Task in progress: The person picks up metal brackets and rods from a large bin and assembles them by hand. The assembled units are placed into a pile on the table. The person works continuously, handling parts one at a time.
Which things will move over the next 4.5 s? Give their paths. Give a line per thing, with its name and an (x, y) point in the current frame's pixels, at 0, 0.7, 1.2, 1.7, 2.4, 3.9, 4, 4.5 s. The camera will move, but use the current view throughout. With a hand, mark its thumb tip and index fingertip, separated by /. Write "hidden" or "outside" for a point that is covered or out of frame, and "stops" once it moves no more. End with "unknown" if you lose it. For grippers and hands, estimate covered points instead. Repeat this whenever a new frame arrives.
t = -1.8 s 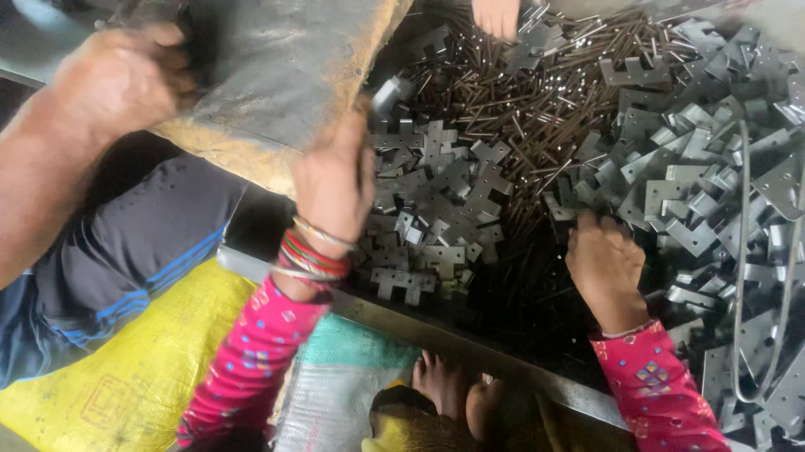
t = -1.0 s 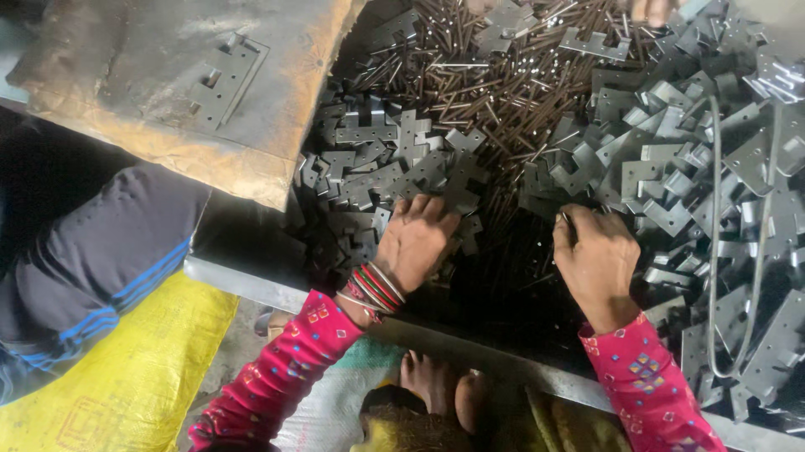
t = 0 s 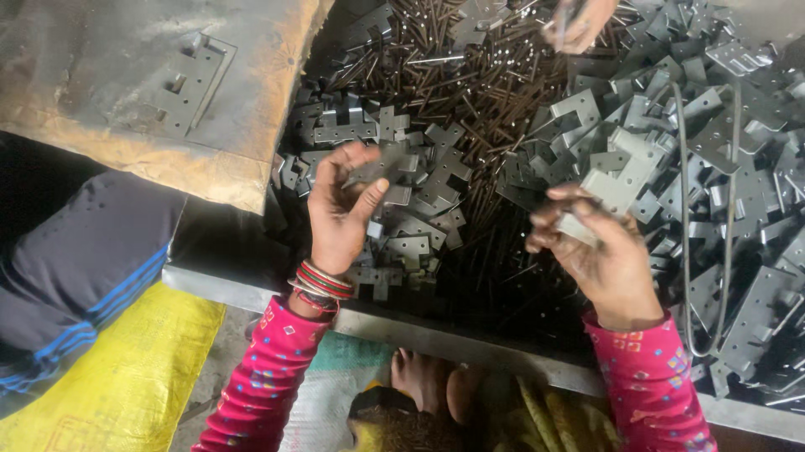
tabbed metal hinge leaf: (381, 168) (384, 195) (374, 191) (436, 219) (379, 181) hidden hidden hidden
notched metal hinge leaf: (610, 186) (461, 264) (563, 202) (443, 215) (383, 176) hidden hidden hidden
notched metal hinge leaf: hidden hidden hidden hidden (522, 192) (473, 237) (474, 234) (532, 228)
tabbed metal hinge leaf: hidden hidden hidden hidden hidden (442, 217) (440, 215) (420, 197)
left hand: (379, 184)/(359, 152) (384, 188)/(385, 176) (362, 180)/(363, 171) (436, 247)/(426, 216) (363, 198)/(365, 164) (435, 219)/(429, 210) (429, 210)/(426, 204) (425, 195)/(415, 178)
right hand: (581, 204)/(553, 189) (492, 266)/(469, 256) (549, 192)/(545, 183) (454, 228)/(451, 210) (538, 194)/(531, 195) (488, 257)/(474, 228) (486, 252)/(476, 225) (514, 214)/(495, 206)

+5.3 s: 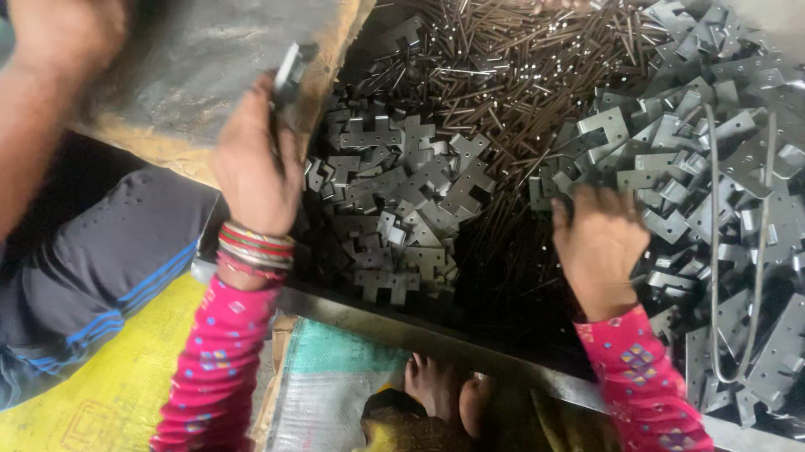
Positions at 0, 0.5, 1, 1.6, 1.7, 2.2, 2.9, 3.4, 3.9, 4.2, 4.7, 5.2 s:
notched metal hinge leaf: (292, 73) (243, 80) hidden hidden hidden hidden hidden hidden hidden hidden hidden hidden
tabbed metal hinge leaf: (288, 73) (234, 81) hidden hidden hidden hidden hidden hidden hidden hidden hidden hidden
notched metal hinge leaf: hidden hidden (596, 202) (474, 257) (495, 255) (563, 249) (457, 208) (257, 69) hidden hidden hidden hidden
tabbed metal hinge leaf: hidden hidden hidden (416, 205) (421, 182) (421, 215) (452, 211) (249, 69) hidden hidden hidden hidden
notched metal hinge leaf: hidden hidden hidden (586, 253) (586, 253) (586, 253) (586, 253) (574, 247) (611, 226) (605, 245) (521, 250) (484, 254)
tabbed metal hinge leaf: hidden hidden hidden hidden hidden hidden hidden hidden hidden hidden (431, 177) (475, 254)
left hand: (270, 122)/(267, 80) (366, 167)/(363, 144) (436, 252)/(446, 235) (428, 214)/(412, 192) (416, 207)/(392, 156) (426, 219)/(418, 210) (442, 235)/(443, 208) (265, 97)/(238, 66) (442, 256)/(455, 245) (441, 247)/(458, 233) (412, 191)/(396, 156) (484, 269)/(476, 225)
right hand: (560, 206)/(578, 200) (634, 214)/(650, 206) (646, 221)/(641, 198) (484, 274)/(491, 256) (486, 259)/(495, 247) (543, 238)/(532, 230) (471, 246)/(467, 220) (574, 247)/(596, 253) (651, 233)/(634, 222) (592, 240)/(575, 231) (502, 265)/(510, 261) (505, 237)/(487, 225)

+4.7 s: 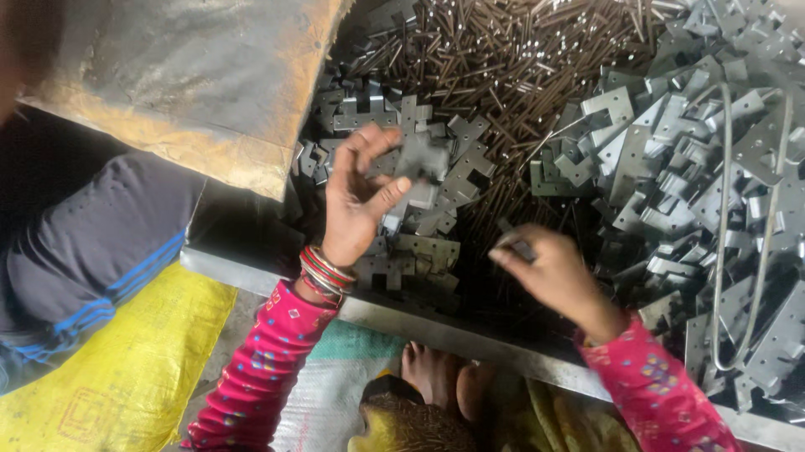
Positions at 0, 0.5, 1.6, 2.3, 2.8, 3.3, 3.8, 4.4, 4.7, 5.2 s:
notched metal hinge leaf: (513, 241) (476, 247) (219, 46) hidden hidden hidden hidden hidden hidden hidden
tabbed metal hinge leaf: (420, 169) (467, 247) (208, 47) hidden hidden hidden hidden hidden hidden hidden
notched metal hinge leaf: hidden hidden (641, 211) (531, 238) (558, 220) (491, 291) (556, 250) (195, 30) (198, 67) (198, 67)
tabbed metal hinge leaf: hidden hidden hidden (424, 219) (428, 219) (430, 218) (442, 223) (190, 33) (188, 67) (188, 67)
left hand: (400, 184)/(382, 149) (476, 262)/(467, 217) (414, 258)/(428, 243) (419, 197)/(414, 192) (428, 216)/(429, 208) (426, 213)/(430, 206) (444, 209)/(438, 190) (176, 84)/(164, 27) (280, 113)/(259, 91) (383, 234)/(392, 209)
right hand: (494, 257)/(502, 253) (496, 229)/(478, 217) (643, 224)/(649, 212) (583, 250)/(572, 217) (576, 230)/(565, 227) (513, 287)/(494, 274) (546, 226)/(520, 224) (610, 245)/(645, 227) (617, 246)/(643, 226) (606, 255)/(625, 234)

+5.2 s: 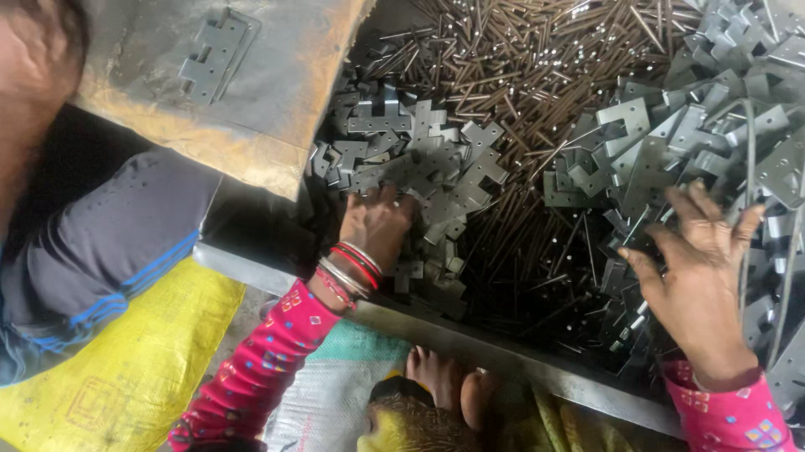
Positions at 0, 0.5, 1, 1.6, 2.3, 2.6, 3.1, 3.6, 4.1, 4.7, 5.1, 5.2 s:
notched metal hinge leaf: hidden (520, 269) (485, 299) (558, 259) (258, 39) (245, 57) stops
tabbed metal hinge leaf: hidden (406, 194) (410, 195) (450, 219) (250, 40) (237, 57) stops
notched metal hinge leaf: hidden hidden hidden hidden hidden hidden (678, 214) (484, 256) (579, 230) (472, 203) (269, 22) (203, 26)
tabbed metal hinge leaf: hidden hidden hidden hidden hidden hidden hidden (445, 168) (435, 170) (467, 204) (263, 23) (197, 26)
left hand: (396, 226)/(406, 201) (418, 200)/(398, 186) (406, 193)/(407, 179) (460, 236)/(455, 217) (241, 75)/(240, 27) (329, 126)/(315, 96) (442, 213)/(455, 196) (452, 213)/(462, 182) (432, 161)/(435, 160) (452, 228)/(452, 190) (250, 81)/(247, 36) (186, 51)/(181, 12)
right hand: (625, 255)/(646, 235) (498, 292)/(513, 286) (489, 295)/(480, 283) (539, 255)/(533, 225) (619, 233)/(636, 179) (606, 207)/(632, 188) (689, 247)/(665, 232) (493, 269)/(500, 256) (556, 224)/(540, 219) (551, 212)/(583, 191) (606, 197)/(633, 180) (612, 196)/(633, 179)

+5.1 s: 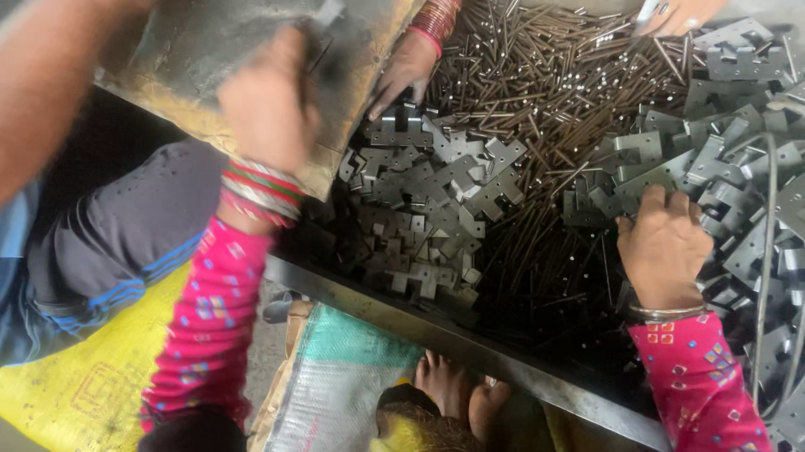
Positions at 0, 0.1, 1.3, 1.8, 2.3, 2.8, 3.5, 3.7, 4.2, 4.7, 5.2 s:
notched metal hinge leaf: (322, 28) (255, 26) (256, 44) (256, 44) hidden hidden hidden hidden hidden hidden hidden
tabbed metal hinge leaf: (317, 28) (250, 26) (244, 42) (244, 42) hidden hidden hidden hidden hidden hidden hidden
notched metal hinge leaf: hidden hidden (562, 198) (686, 229) (505, 193) (284, 27) (286, 39) hidden hidden hidden hidden
tabbed metal hinge leaf: hidden hidden (493, 178) (482, 135) (499, 193) (279, 30) (272, 36) hidden hidden hidden hidden
notched metal hinge leaf: hidden hidden hidden hidden hidden (625, 199) (722, 235) (648, 187) (597, 147) (514, 219) (302, 14)
tabbed metal hinge leaf: hidden hidden hidden hidden hidden hidden hidden hidden (461, 144) (507, 221) (296, 16)
left hand: (297, 81)/(301, 39) (236, 48)/(236, 11) (502, 187)/(495, 172) (478, 132)/(477, 135) (483, 220)/(491, 184) (270, 78)/(258, 30) (438, 175)/(439, 176) (440, 178)/(433, 175) (450, 115)/(459, 128) (522, 231)/(510, 196) (279, 56)/(281, 24)
right hand: (624, 220)/(652, 205) (629, 220)/(652, 204) (563, 210)/(574, 196) (693, 195)/(683, 196) (560, 213)/(573, 201) (609, 200)/(625, 199) (746, 214)/(716, 209) (626, 184)/(622, 168) (577, 141)/(591, 147) (535, 195)/(510, 195) (565, 237)/(584, 227)

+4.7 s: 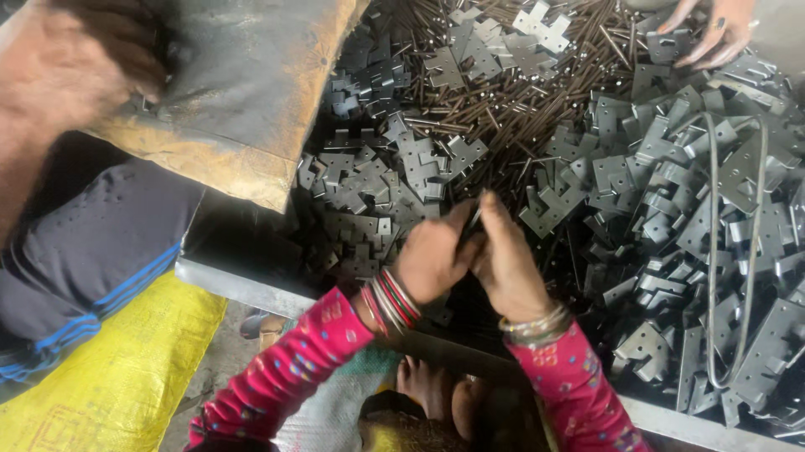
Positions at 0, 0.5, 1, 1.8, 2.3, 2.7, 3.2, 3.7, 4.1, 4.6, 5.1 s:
notched metal hinge leaf: (475, 220) (240, 28) (222, 75) (222, 75) (222, 75) (222, 75) hidden hidden hidden hidden hidden
tabbed metal hinge leaf: (469, 222) (233, 31) (207, 72) (207, 72) (207, 72) (207, 72) hidden hidden hidden hidden hidden
notched metal hinge leaf: hidden hidden (567, 200) (545, 184) (623, 200) (476, 213) (430, 171) (204, 71) (206, 83) stops
tabbed metal hinge leaf: hidden hidden hidden (412, 181) (400, 159) (471, 216) (425, 173) (194, 71) (197, 83) stops
notched metal hinge leaf: hidden hidden hidden hidden hidden hidden hidden hidden (530, 245) (634, 208) (585, 140)
left hand: (484, 230)/(470, 198) (219, 72)/(218, 39) (409, 185)/(410, 169) (441, 197)/(430, 188) (403, 150)/(409, 142) (471, 245)/(464, 199) (392, 212)/(407, 170) (271, 107)/(241, 74) (421, 182)/(426, 166) (403, 132)/(418, 138) (410, 149)/(414, 139)
right hand: (493, 194)/(470, 196) (527, 231)/(544, 220) (562, 201)/(564, 193) (521, 176)/(543, 188) (622, 164)/(615, 172) (493, 213)/(477, 205) (585, 190)/(604, 185) (595, 198)/(614, 188) (569, 222)/(567, 211) (692, 159)/(632, 161) (560, 133)/(574, 136)

